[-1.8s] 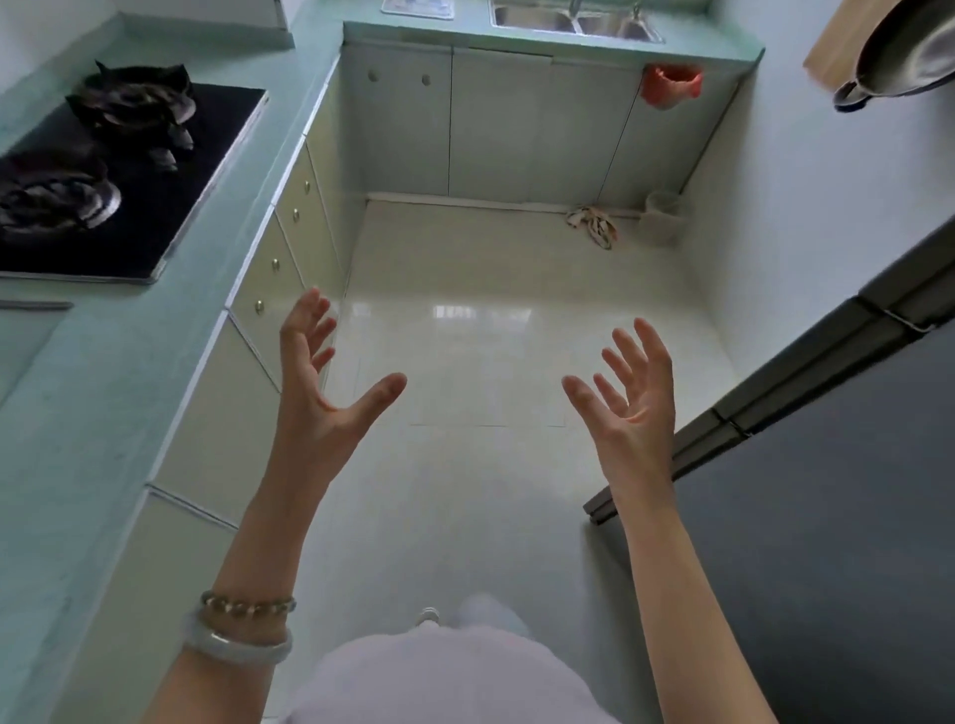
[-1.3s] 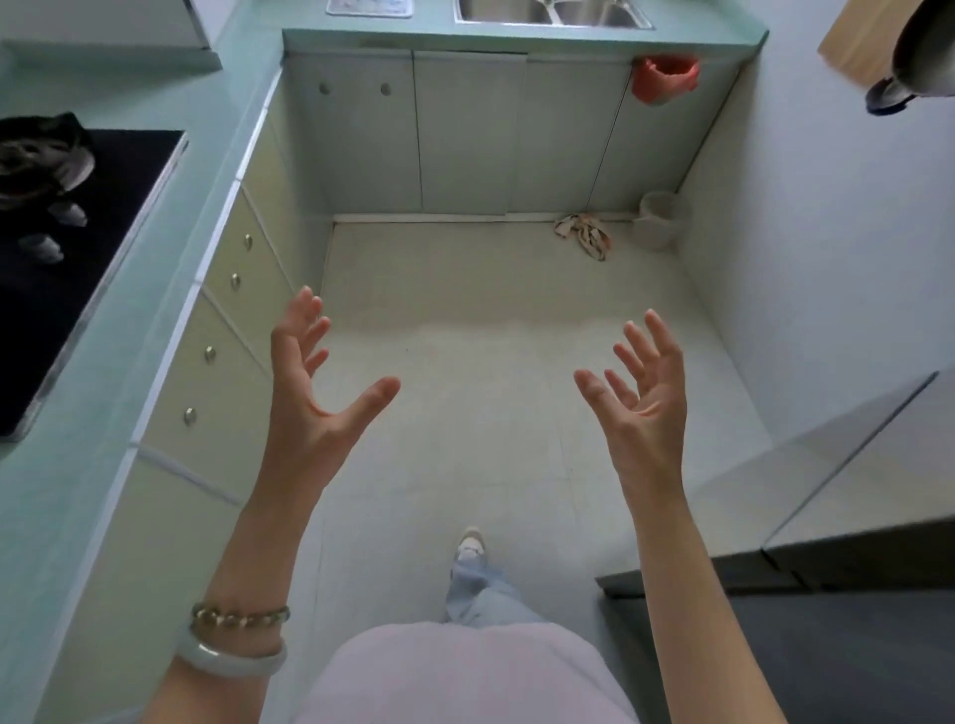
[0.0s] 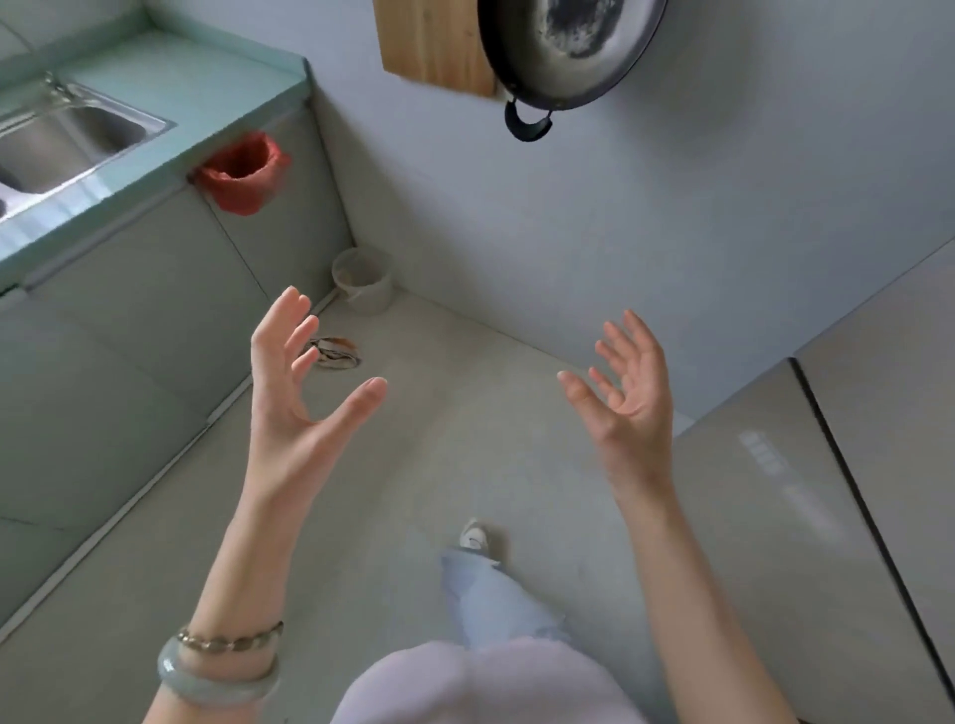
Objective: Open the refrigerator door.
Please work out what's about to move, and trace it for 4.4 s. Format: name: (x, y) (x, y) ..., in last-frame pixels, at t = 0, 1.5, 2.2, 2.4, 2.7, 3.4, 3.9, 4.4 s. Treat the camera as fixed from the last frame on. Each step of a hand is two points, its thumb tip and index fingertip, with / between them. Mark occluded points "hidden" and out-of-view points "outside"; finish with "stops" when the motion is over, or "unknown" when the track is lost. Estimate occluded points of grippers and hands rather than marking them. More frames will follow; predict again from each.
left hand: (384, 386)/(308, 288) (679, 76)/(717, 33) (739, 79)/(801, 37) (790, 41)/outside outside outside outside outside
right hand: (561, 374)/(618, 311) (721, 161)/(798, 157) (759, 184)/(855, 178) (831, 143)/outside outside outside outside outside

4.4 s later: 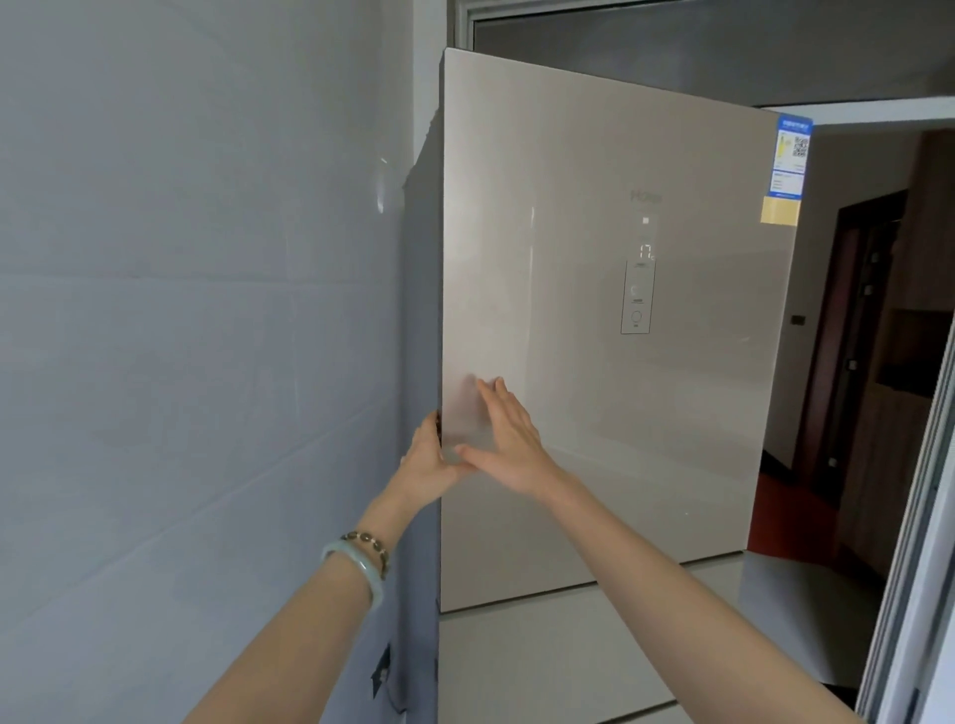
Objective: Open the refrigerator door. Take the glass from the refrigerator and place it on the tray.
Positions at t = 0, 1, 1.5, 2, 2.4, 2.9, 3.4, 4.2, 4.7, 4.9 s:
beige upper refrigerator door: (609, 328) (662, 388) (800, 402) (933, 398) outside outside stops
left hand: (488, 457)/(451, 412) (599, 619)/(562, 477) outside/(670, 567) outside/(846, 668) outside/(929, 672) outside/(950, 628) outside outside outside outside
right hand: (459, 447)/(480, 375) (583, 526)/(624, 426) (816, 616)/(946, 495) outside outside outside outside outside outside outside

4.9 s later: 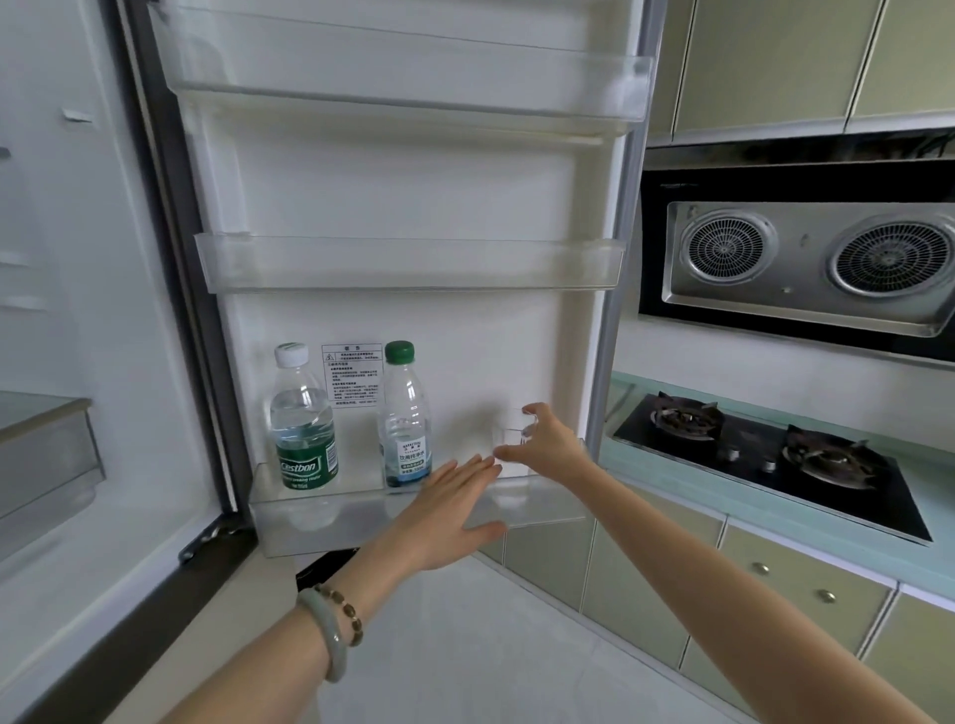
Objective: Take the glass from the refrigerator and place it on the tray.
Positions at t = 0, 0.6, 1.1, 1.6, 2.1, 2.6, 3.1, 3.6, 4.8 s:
clear drinking glass: (512, 460) (512, 460) (530, 388) (521, 389) (524, 368) (563, 347) (677, 367) (941, 436) outside
left hand: (509, 518)/(501, 455) (514, 468)/(505, 418) (504, 450)/(495, 407) (501, 441)/(489, 406) (494, 423)/(479, 389) (506, 386)/(519, 414) (594, 393)/(621, 416) (843, 445)/(863, 489) outside
right hand: (493, 450)/(524, 412) (487, 412)/(501, 381) (481, 399)/(488, 371) (476, 400)/(484, 375) (481, 374)/(488, 347) (516, 349)/(520, 321) (637, 376)/(643, 343) (900, 440)/(929, 407) outside

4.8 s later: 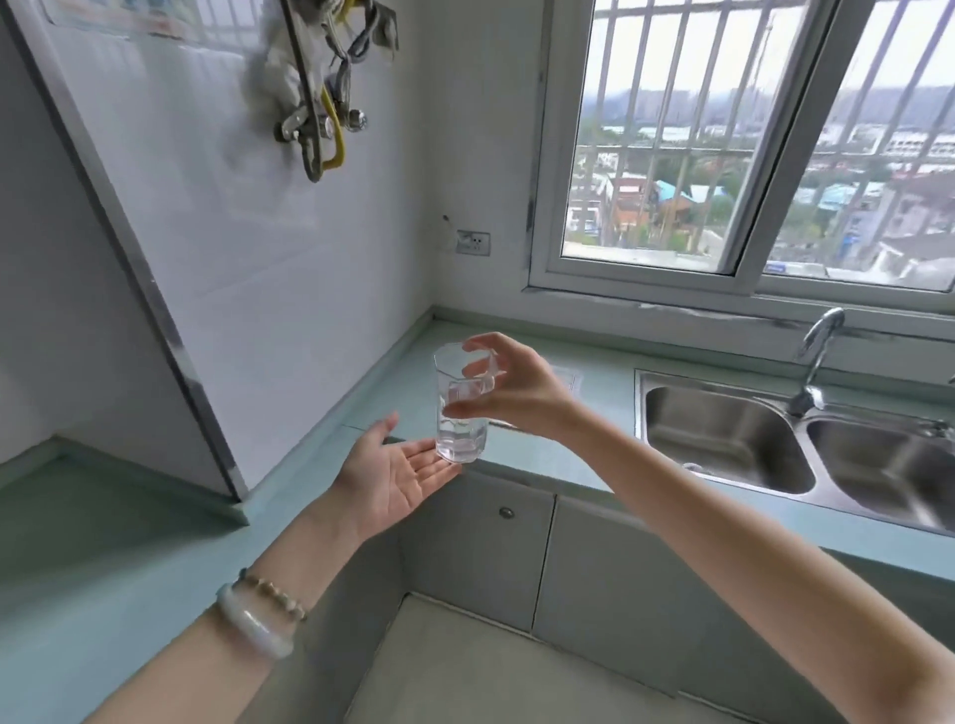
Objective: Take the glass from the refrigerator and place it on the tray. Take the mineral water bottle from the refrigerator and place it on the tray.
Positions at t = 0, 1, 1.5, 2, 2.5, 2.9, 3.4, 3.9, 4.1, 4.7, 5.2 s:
clear drinking glass: (464, 403) (497, 292) (478, 331) (479, 348) (477, 350) (476, 348) (473, 329) (473, 329) (473, 329) hidden hidden
left hand: (402, 416)/(445, 444) (471, 319)/(492, 339) (456, 346)/(474, 366) (458, 355)/(472, 377) (458, 355)/(474, 376) (458, 352)/(472, 373) (457, 278)/(456, 279) (476, 262)/(463, 239) (492, 255)/(482, 229) (609, 274)/(639, 234) (739, 373)/(832, 297)
right hand: (443, 411)/(459, 346) (490, 310)/(501, 284) (470, 346)/(484, 327) (470, 361)/(484, 345) (470, 363)/(483, 347) (468, 361)/(482, 346) (478, 298)/(503, 277) (497, 271)/(528, 239) (516, 268)/(549, 236) (647, 292)/(703, 253) (797, 419)/outside

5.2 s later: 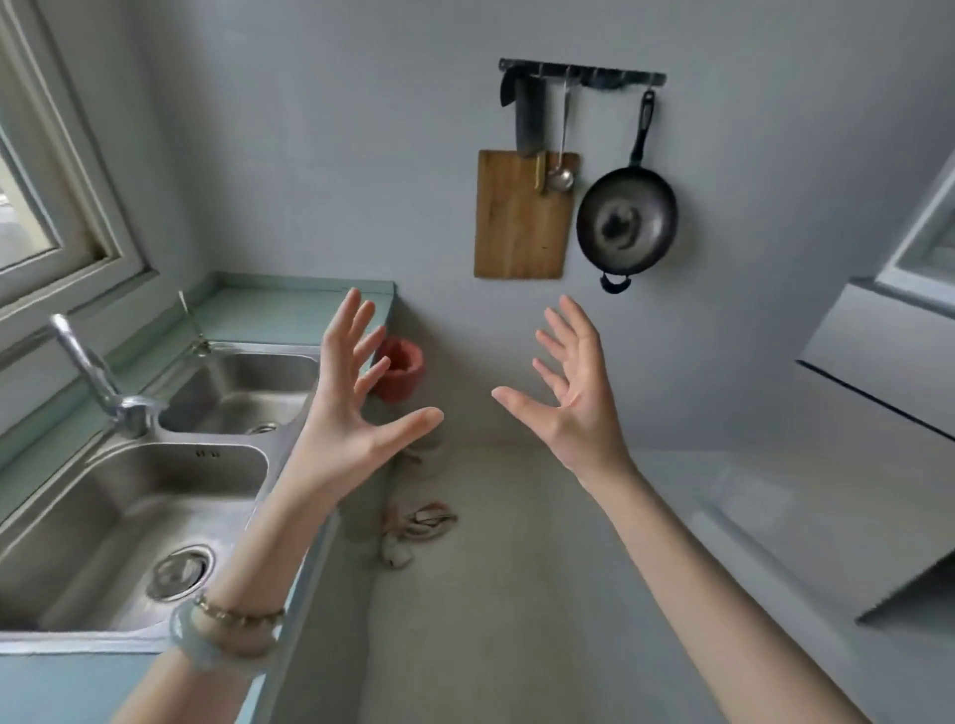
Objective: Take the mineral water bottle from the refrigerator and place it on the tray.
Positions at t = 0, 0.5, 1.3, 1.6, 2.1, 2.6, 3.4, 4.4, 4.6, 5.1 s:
left hand: (439, 414)/(365, 291) (707, 394)/(650, 279) (849, 327)/(839, 242) (895, 325)/(899, 246) outside outside outside outside outside outside
right hand: (495, 394)/(552, 302) (752, 396)/(840, 323) (902, 349)/outside (953, 350)/outside outside outside outside outside outside outside

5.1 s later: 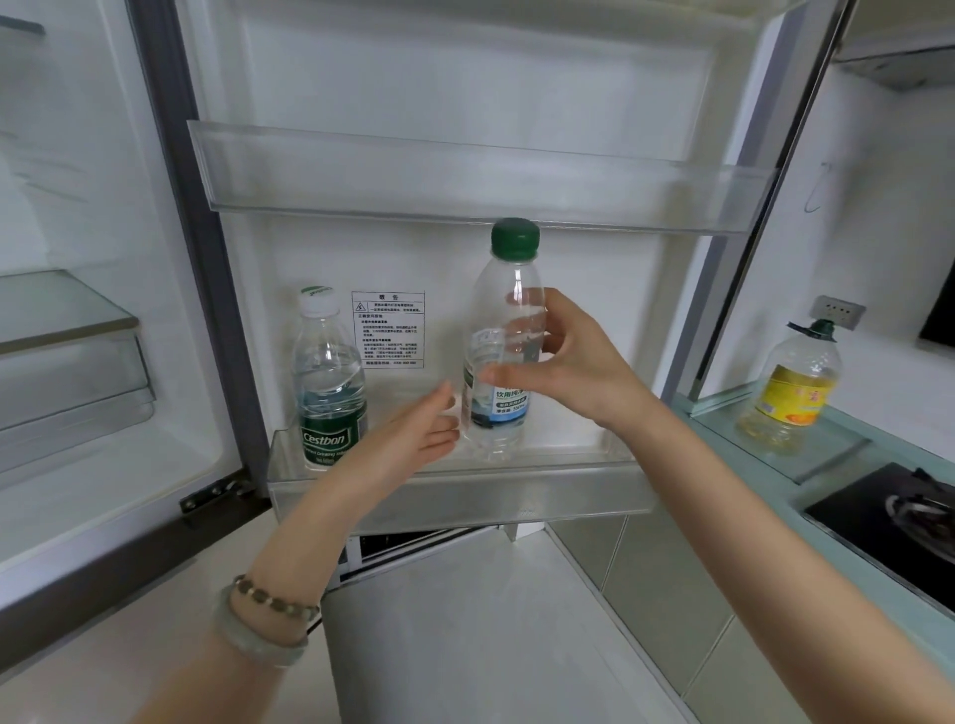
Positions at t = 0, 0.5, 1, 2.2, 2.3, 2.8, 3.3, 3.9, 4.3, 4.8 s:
green-capped mineral water bottle: (503, 339) (604, 318) outside hidden hidden hidden hidden hidden hidden hidden
left hand: (453, 386)/(457, 400) (496, 374)/(534, 411) (764, 484)/(804, 542) unknown
right hand: (484, 375)/(503, 305) (581, 353)/(610, 278) (950, 521)/outside unknown

